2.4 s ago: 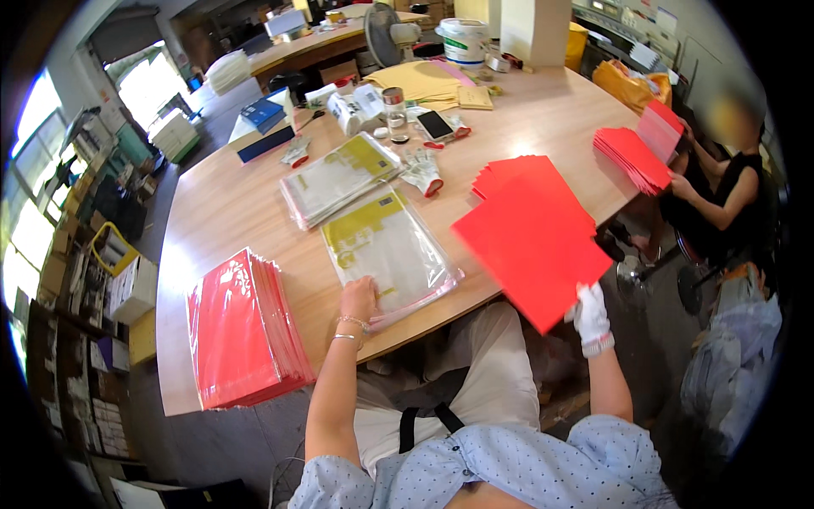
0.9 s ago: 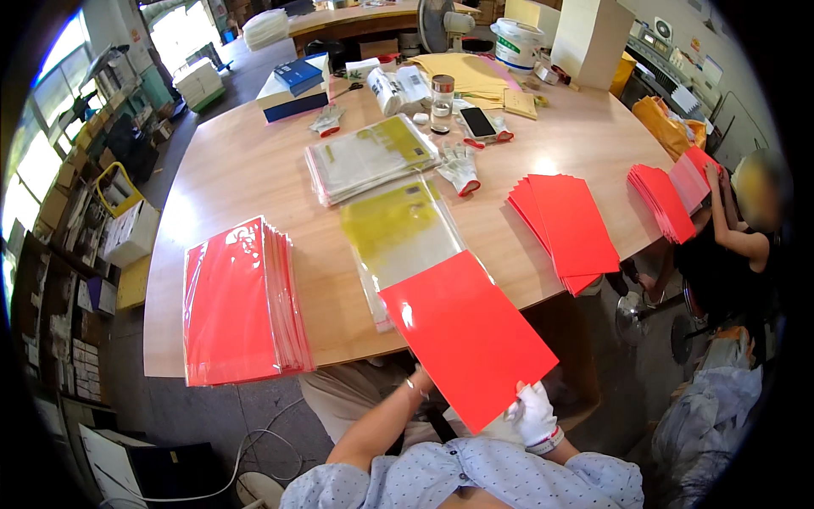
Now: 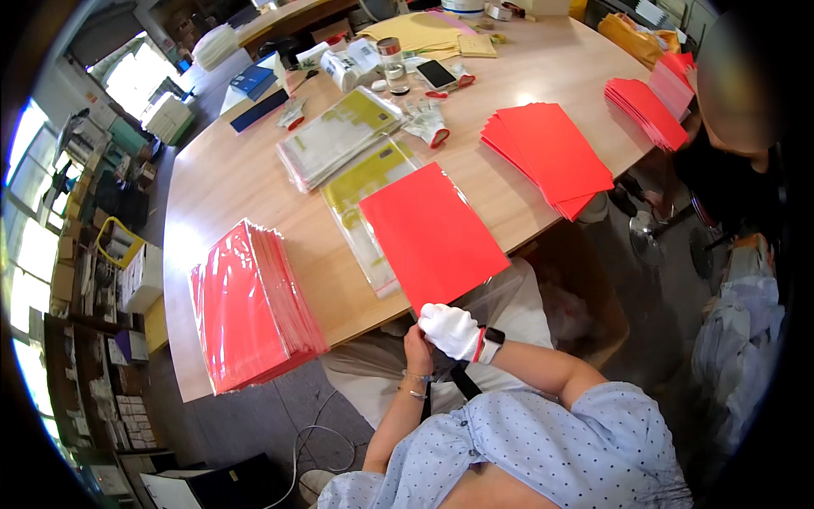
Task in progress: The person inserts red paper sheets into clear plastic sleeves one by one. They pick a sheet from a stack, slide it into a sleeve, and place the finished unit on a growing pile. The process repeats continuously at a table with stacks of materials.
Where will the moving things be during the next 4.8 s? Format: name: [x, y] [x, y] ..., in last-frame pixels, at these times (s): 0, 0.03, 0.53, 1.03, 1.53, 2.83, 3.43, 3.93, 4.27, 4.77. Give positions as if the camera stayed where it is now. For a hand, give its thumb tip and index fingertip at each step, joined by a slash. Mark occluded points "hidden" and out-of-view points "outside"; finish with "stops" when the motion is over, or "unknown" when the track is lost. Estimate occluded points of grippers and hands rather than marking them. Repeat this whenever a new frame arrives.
red paper sheet: [434, 237] [432, 239] [431, 240] [432, 245] [345, 263] [235, 311] stops
clear plastic sleeve: [434, 237] [432, 239] [431, 240] [432, 245] [345, 263] [235, 311] stops
red paper sheet: [555, 151] [555, 151] [555, 151] [555, 151] [555, 151] [557, 151] [560, 182] [482, 279] [480, 275] [494, 280]
clear plastic sleeve: [356, 210] [356, 210] [356, 210] [356, 210] [356, 210] [356, 210] [392, 213] [387, 204] [383, 205] [390, 214]
left hand: [414, 323]/[428, 319] [413, 322]/[429, 319] [412, 332]/[404, 320] [404, 316]/[402, 326] [324, 349]/[318, 339] [396, 278]/[394, 259] [379, 250]/[380, 244] [380, 256]/[372, 246] [379, 257]/[382, 252] [417, 285]/[383, 272]
right hand: [430, 334]/[430, 330] [454, 314]/[454, 314] [545, 286]/[543, 268] [502, 267]/[508, 267] [433, 303]/[419, 287] [558, 196]/[560, 191] [592, 217]/[585, 214] [548, 300]/[537, 285] [545, 304]/[539, 295] [558, 307]/[551, 300]

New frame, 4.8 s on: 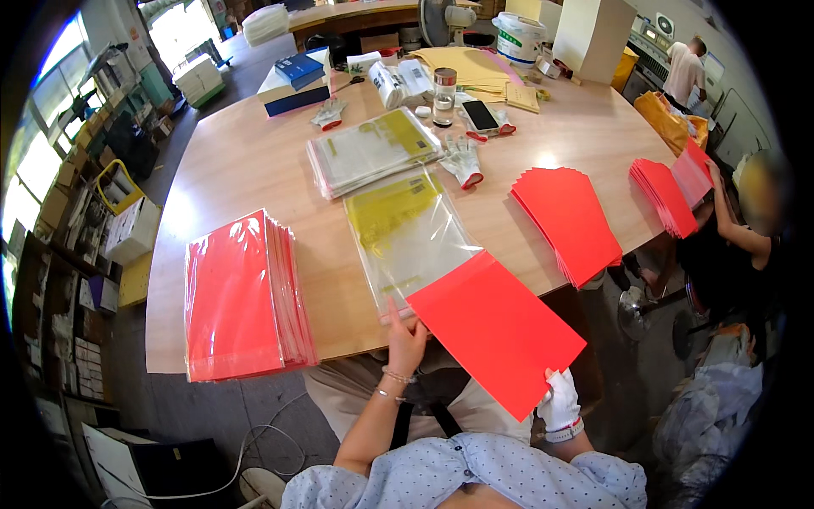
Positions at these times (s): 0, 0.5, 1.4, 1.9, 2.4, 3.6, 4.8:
red paper sheet: [496, 331] [464, 330] [435, 279] [434, 281] [433, 287] [229, 298] [229, 298]
clear plastic sleeve: [410, 242] [426, 266] [440, 280] [439, 281] [438, 286] [229, 298] [229, 298]
red paper sheet: [575, 224] [575, 224] [575, 224] [575, 224] [575, 224] [575, 224] [570, 253]
clear plastic sleeve: hidden [389, 214] [389, 214] [389, 214] [389, 214] [389, 214] [415, 240]
left hand: [422, 318]/[390, 298] [467, 364]/[468, 356] [398, 355]/[414, 351] [390, 365]/[386, 353] [392, 349]/[387, 360] [171, 371]/[157, 362] [390, 271]/[389, 270]
right hand: [552, 368]/[546, 360] [508, 376]/[498, 373] [426, 362]/[429, 358] [535, 356]/[533, 343] [496, 324]/[502, 327] [456, 320]/[453, 308] [602, 290]/[600, 291]

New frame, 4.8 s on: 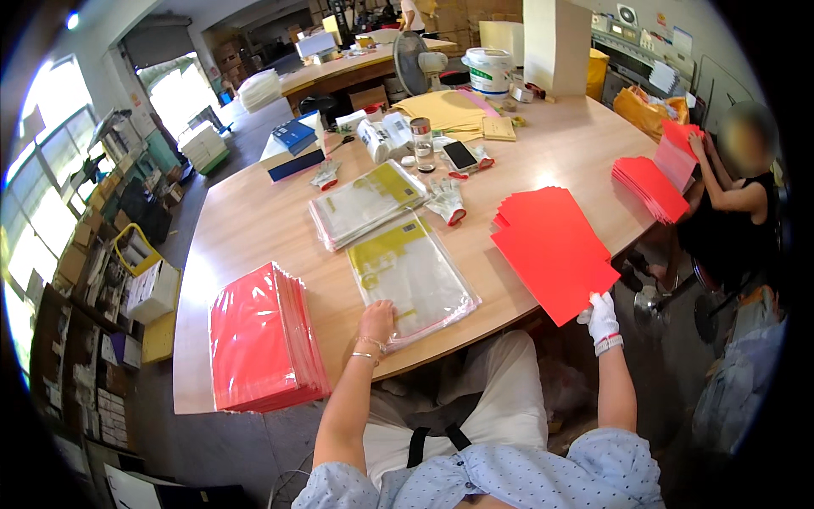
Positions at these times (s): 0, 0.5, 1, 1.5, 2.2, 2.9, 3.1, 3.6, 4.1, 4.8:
red paper sheet: [555, 265] [479, 345] [471, 339] [463, 334] [439, 304] [435, 308] [438, 309] [441, 312] [436, 317] [257, 333]
clear plastic sleeve: [411, 277] [406, 275] [404, 273] [408, 279] [441, 305] [435, 308] [437, 309] [439, 313] [435, 317] [257, 333]
left hand: [392, 308]/[392, 308] [385, 312]/[382, 307] [402, 324]/[381, 309] [417, 316]/[421, 308] [439, 376]/[444, 369] [413, 379]/[427, 376] [410, 383]/[421, 385] [414, 380]/[407, 382] [406, 372]/[408, 372] [213, 393]/[206, 382]
right hand: [593, 291]/[591, 293] [545, 365]/[537, 357] [532, 369]/[529, 364] [526, 366]/[522, 361] [472, 365]/[470, 365] [549, 314]/[548, 313] [591, 353]/[595, 350] [504, 343]/[505, 340] [492, 350]/[490, 340] [305, 367]/[297, 357]

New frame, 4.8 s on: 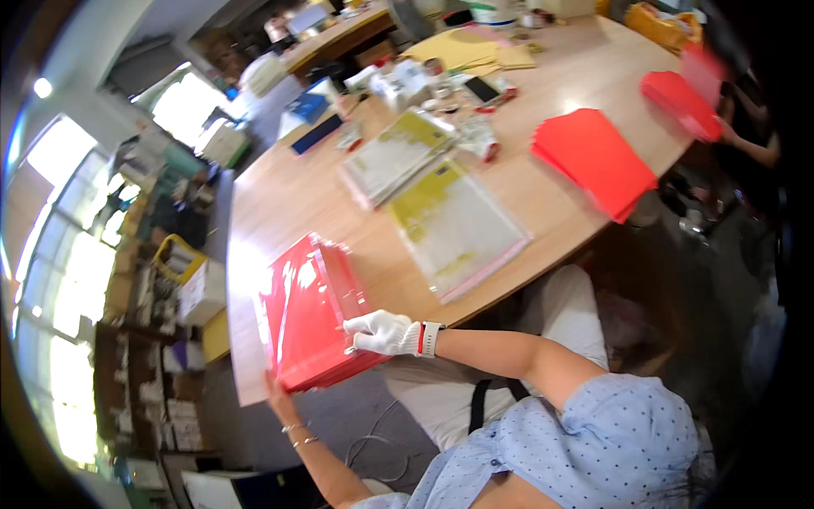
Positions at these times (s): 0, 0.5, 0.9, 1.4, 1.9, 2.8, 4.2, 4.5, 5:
red paper sheet: [598, 160] [596, 155] [597, 184] [597, 190] [538, 273] [529, 292] [485, 253] [482, 253] [481, 260]
clear plastic sleeve: [458, 229] [458, 229] [458, 229] [451, 220] [443, 222] [449, 231] [486, 253] [484, 251] [483, 258]
left hand: [274, 384]/[266, 375] [389, 356]/[387, 351] [462, 279]/[456, 263] [454, 272]/[453, 269] [446, 272]/[444, 264] [514, 290]/[510, 277] [470, 337]/[482, 335] [472, 335]/[469, 325] [456, 322]/[451, 330]
right hand: [358, 340]/[349, 330] [608, 214]/[607, 196] [613, 240]/[617, 232] [642, 218]/[638, 219] [603, 286]/[591, 277] [592, 317]/[586, 316] [650, 268]/[655, 274] [569, 291]/[564, 275] [552, 270]/[558, 269]

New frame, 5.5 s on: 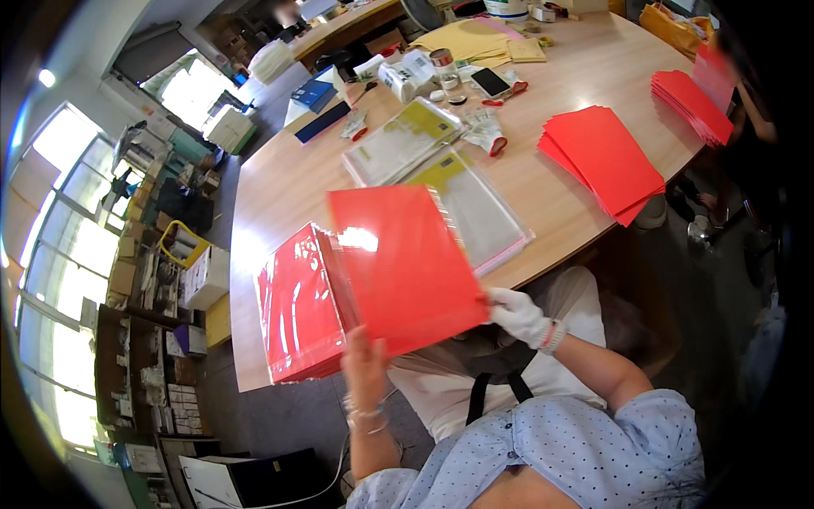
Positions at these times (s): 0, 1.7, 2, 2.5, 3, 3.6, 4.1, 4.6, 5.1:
red paper sheet: [410, 267] [295, 303] stops
clear plastic sleeve: [410, 267] [295, 303] stops
red paper sheet: [607, 159] [618, 202] [588, 220] [530, 273] [530, 277] [500, 245] [495, 243] stops
clear plastic sleeve: [477, 210] [463, 215] [453, 215] [445, 211] [453, 216] [500, 244] stops
left hand: [378, 338]/[368, 326] [452, 256]/[452, 253] [446, 243]/[448, 241] [435, 255]/[432, 256] [476, 279]/[467, 264] [529, 321]/[534, 318] [480, 325]/[494, 322] [476, 332]/[484, 331] [476, 325]/[469, 326]
right hand: [490, 310]/[474, 296] [651, 245]/[647, 247] [644, 250]/[638, 239] [595, 303]/[592, 300] [592, 314]/[588, 310] [547, 293]/[541, 293] [495, 329]/[497, 325] [656, 306]/[655, 309] [565, 278]/[567, 276]

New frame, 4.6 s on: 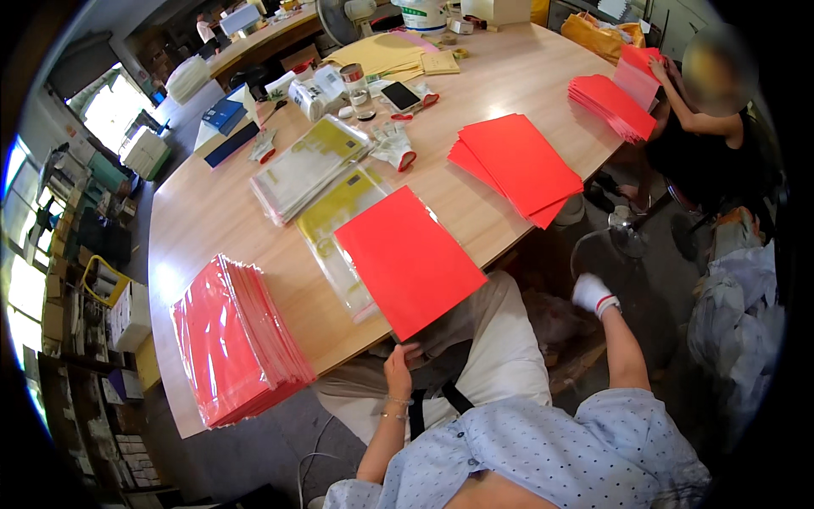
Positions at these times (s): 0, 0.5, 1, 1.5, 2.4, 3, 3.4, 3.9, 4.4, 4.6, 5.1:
red paper sheet: [410, 261] [412, 264] [412, 268] [200, 320] [218, 341] stops
clear plastic sleeve: [410, 261] [412, 264] [412, 268] [200, 320] [218, 341] stops
red paper sheet: [523, 163] [523, 163] [523, 163] [523, 163] [524, 156] [527, 199] [492, 257] [450, 288] [436, 298] [432, 305] [389, 264]
clear plastic sleeve: [331, 223] [331, 223] [331, 223] [331, 223] [331, 223] [367, 237] [363, 234] [359, 229] [360, 234] [365, 238] [391, 264]
left hand: [403, 349]/[411, 346] [401, 342]/[394, 344] [389, 333]/[388, 331] [192, 402]/[187, 390] [310, 367]/[306, 359] [366, 288]/[363, 279] [362, 273]/[359, 270] [356, 277]/[356, 278] [398, 280]/[389, 270] [429, 299]/[430, 290] [447, 334]/[444, 324]
right hand: [587, 298]/[586, 301] [487, 286]/[489, 283] [481, 290]/[481, 274] [282, 358]/[272, 340] [531, 203]/[533, 190] [581, 242]/[574, 245] [563, 263]/[553, 249] [526, 305]/[519, 301] [513, 315]/[510, 314] [514, 321]/[508, 318] [459, 302]/[448, 305]

